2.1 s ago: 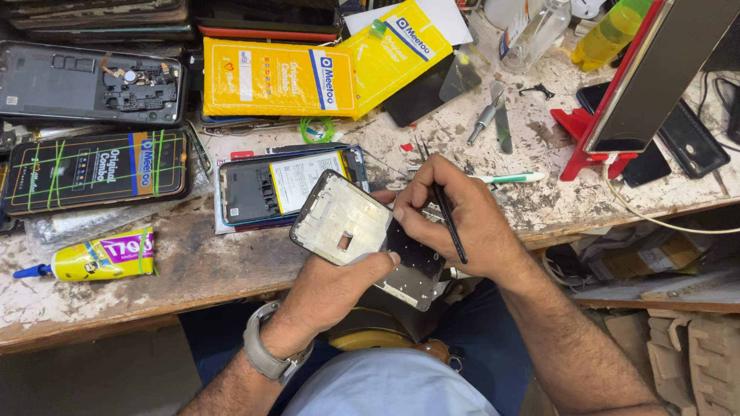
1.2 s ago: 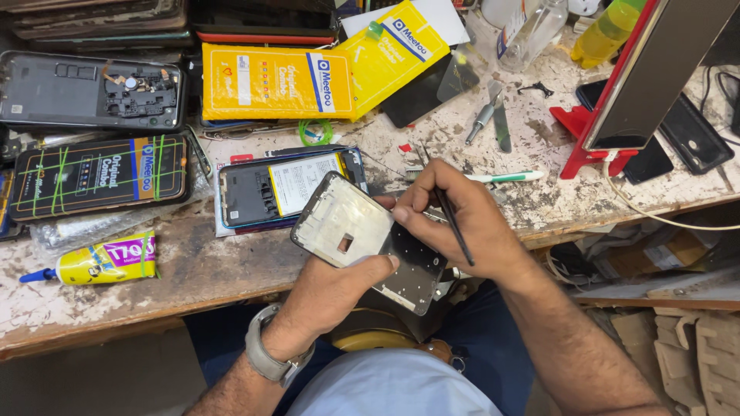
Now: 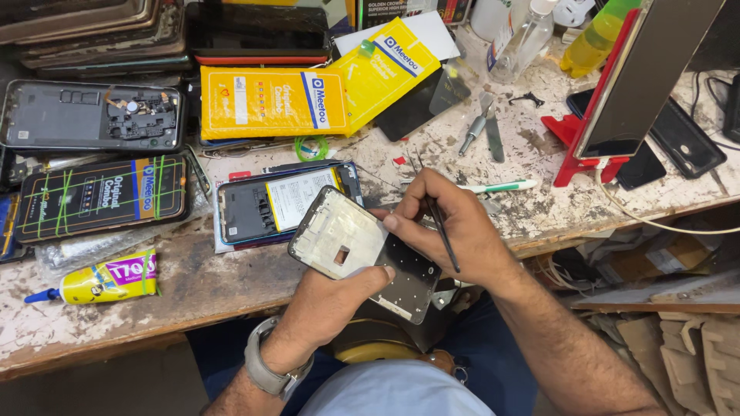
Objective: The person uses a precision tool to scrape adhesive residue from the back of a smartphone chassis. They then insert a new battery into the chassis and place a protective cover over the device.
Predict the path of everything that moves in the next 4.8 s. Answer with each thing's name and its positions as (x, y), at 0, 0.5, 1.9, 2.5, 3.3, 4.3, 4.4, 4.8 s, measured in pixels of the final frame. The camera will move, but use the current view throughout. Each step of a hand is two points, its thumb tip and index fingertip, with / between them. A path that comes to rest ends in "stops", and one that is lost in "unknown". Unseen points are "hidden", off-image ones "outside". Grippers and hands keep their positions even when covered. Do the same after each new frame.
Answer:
silver and black phone chassis: (365, 254) (365, 254) (365, 238) (366, 238) (363, 238) (368, 242) (369, 241) (364, 235)
black precision tweezers: (436, 214) (414, 235) (484, 224) (498, 216) (451, 279) (487, 241) (485, 237) (469, 225)
left hand: (386, 274)/(384, 220) (389, 274)/(387, 251) (393, 258)/(390, 208) (387, 253)/(384, 209) (382, 261)/(379, 216) (391, 261)/(390, 212) (392, 259)/(392, 214) (387, 249)/(388, 205)
right hand: (391, 223)/(411, 215) (393, 233)/(392, 217) (448, 215)/(465, 209) (472, 204)/(466, 187) (414, 261)/(405, 246) (459, 223)/(464, 205) (456, 224)/(465, 204) (444, 218)/(448, 204)

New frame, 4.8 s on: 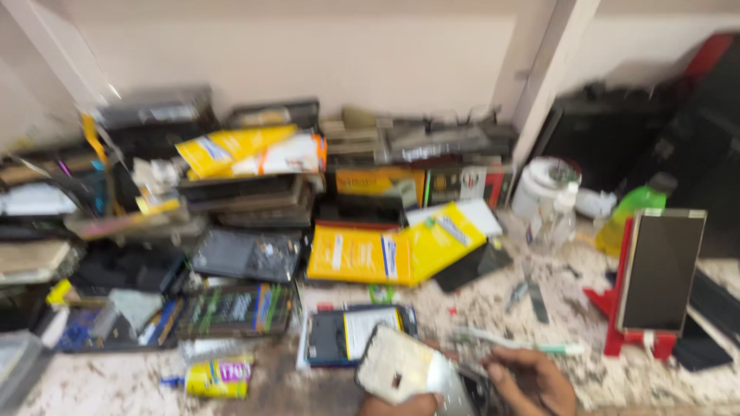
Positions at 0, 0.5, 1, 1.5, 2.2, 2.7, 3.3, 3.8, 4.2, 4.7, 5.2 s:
silver and black phone chassis: (419, 377) (421, 356) (421, 407) (421, 404) (420, 405) stops
black precision tweezers: (526, 387) (535, 379) outside outside outside outside outside outside outside outside outside
left hand: (437, 393)/(440, 352) (436, 376)/(436, 341) outside/(444, 382) outside/(443, 380) outside/(442, 382) outside/(441, 381) outside/(441, 381) outside/(443, 399) outside/(444, 390) stops
right hand: (500, 375)/(503, 361) (497, 363)/(501, 347) outside/(480, 405) (472, 414)/(474, 402) (469, 415)/(470, 401) (467, 411)/(468, 400) (468, 413)/(468, 400) (462, 411)/(459, 397) outside/(467, 404) (459, 413)/(457, 397) (459, 413)/(455, 397)

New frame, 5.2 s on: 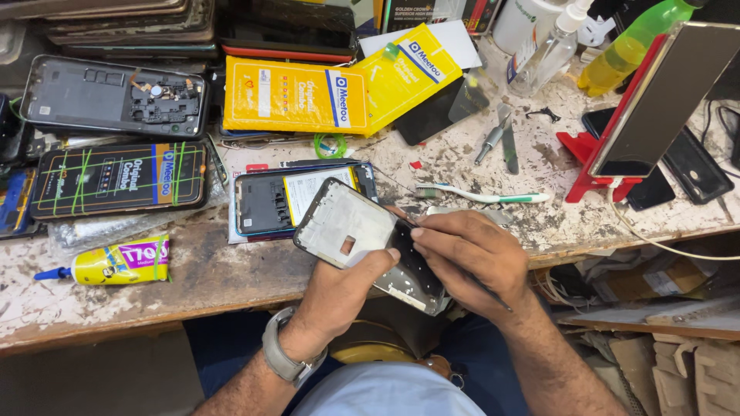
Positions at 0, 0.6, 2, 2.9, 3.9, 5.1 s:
silver and black phone chassis: (371, 245) (375, 248) (374, 246) (375, 247) (377, 250) (384, 255)
black precision tweezers: (461, 267) (460, 264) (460, 265) (461, 268) (440, 255) (444, 252)
left hand: (390, 254)/(394, 222) (396, 258)/(396, 239) (395, 258)/(394, 241) (396, 259)/(395, 243) (399, 265)/(401, 244) (406, 271)/(407, 249)
right hand: (419, 245)/(419, 229) (415, 243)/(417, 227) (416, 243)/(416, 227) (416, 243)/(416, 227) (400, 232)/(400, 218) (399, 223)/(402, 209)

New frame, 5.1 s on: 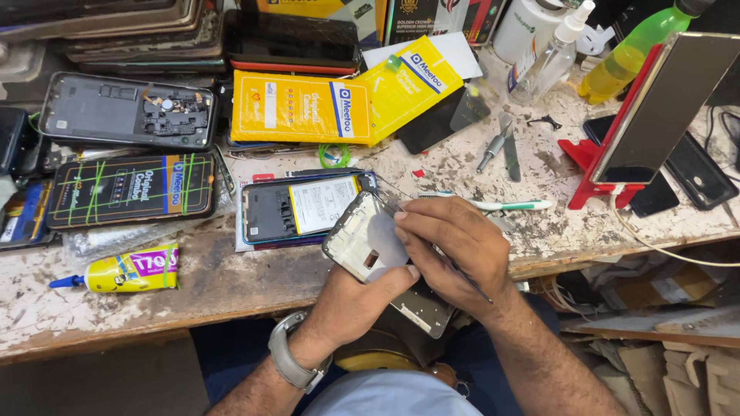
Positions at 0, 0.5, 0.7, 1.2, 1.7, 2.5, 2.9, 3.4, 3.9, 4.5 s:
silver and black phone chassis: (387, 261) (389, 264) (387, 271) (382, 275) (381, 280) (370, 291) stops
black precision tweezers: (445, 258) (451, 258) (452, 258) (448, 257) (450, 256) (476, 259) (479, 269) (482, 273) (485, 270) (491, 254)
left hand: (408, 276)/(409, 255) (408, 268)/(399, 220) (378, 251)/(389, 205) (318, 223)/(375, 195) (313, 225)/(386, 201) (327, 204)/(409, 205) (327, 205)/(411, 208) (326, 205)/(411, 207) (331, 204)/(414, 208) (339, 202)/(419, 210)
right hand: (401, 229)/(404, 216) (408, 233)/(413, 218) (410, 233)/(417, 217) (411, 228)/(418, 215) (406, 230)/(414, 218) (438, 243)/(437, 230) (437, 250)/(436, 236) (440, 251)/(437, 237) (442, 249)/(439, 235) (445, 239)/(445, 229)

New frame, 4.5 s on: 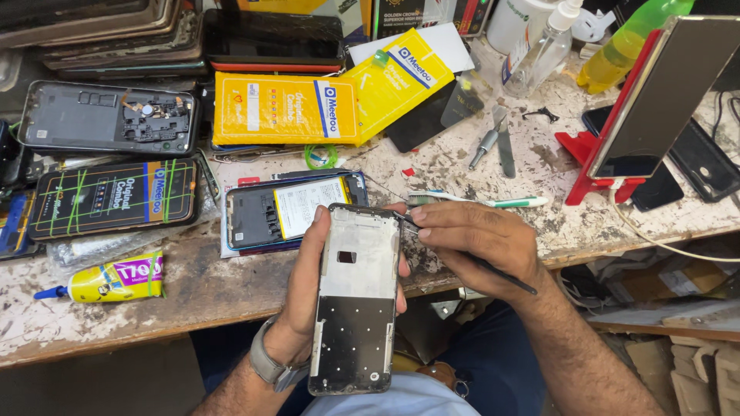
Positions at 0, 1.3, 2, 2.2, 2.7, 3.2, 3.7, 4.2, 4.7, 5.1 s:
black precision tweezers: (474, 257) (455, 264) (438, 265) (446, 267) (446, 263) (433, 257) (440, 246) (443, 243) (448, 245) (449, 265)
left hand: (318, 208)/(402, 212) (334, 214)/(406, 263) (337, 215)/(407, 259) (335, 215)/(405, 257) (336, 214)/(407, 265) (336, 210)/(406, 264) (337, 212)/(407, 258) (340, 211)/(406, 260) (342, 212)/(407, 259) (346, 211)/(411, 265)
right hand: (428, 242)/(425, 233) (409, 252)/(406, 238) (399, 249)/(396, 238) (407, 252)/(404, 238) (406, 251)/(403, 238) (395, 250)/(392, 239) (398, 240)/(398, 232) (400, 240)/(401, 231) (403, 240)/(402, 233) (396, 263)/(391, 257)

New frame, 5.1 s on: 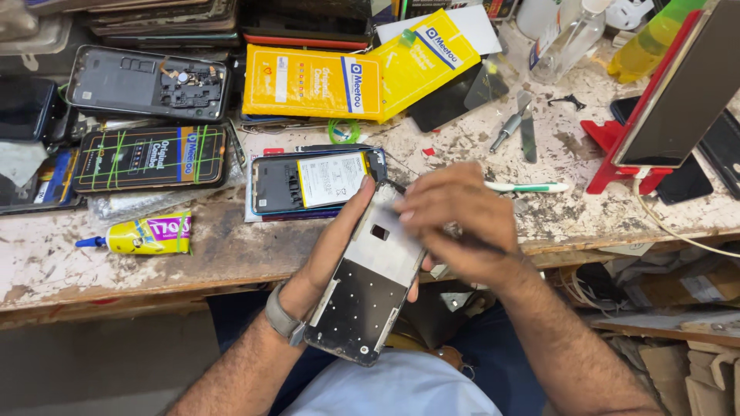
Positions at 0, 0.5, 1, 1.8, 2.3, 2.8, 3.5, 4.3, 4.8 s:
silver and black phone chassis: (369, 272) (366, 271) (366, 268) (363, 268) (385, 269) (384, 215) (361, 222) (353, 214) (353, 214)
black precision tweezers: (465, 235) (460, 234) (431, 283) (440, 258) (486, 198) (505, 148) (479, 214) (503, 240) (487, 255)
left hand: (364, 180)/(425, 236) (362, 183)/(417, 229) (361, 178)/(403, 208) (365, 181)/(406, 204) (381, 173)/(438, 222) (461, 158)/(443, 167) (411, 246)/(409, 193) (387, 228)/(393, 198) (386, 229)/(392, 202)
right hand: (411, 231)/(407, 224) (409, 223)/(411, 216) (394, 267)/(391, 263) (395, 255)/(386, 249) (442, 190)/(431, 152) (470, 167)/(469, 143) (458, 213)/(452, 205) (481, 235)/(484, 213) (463, 246)/(469, 231)

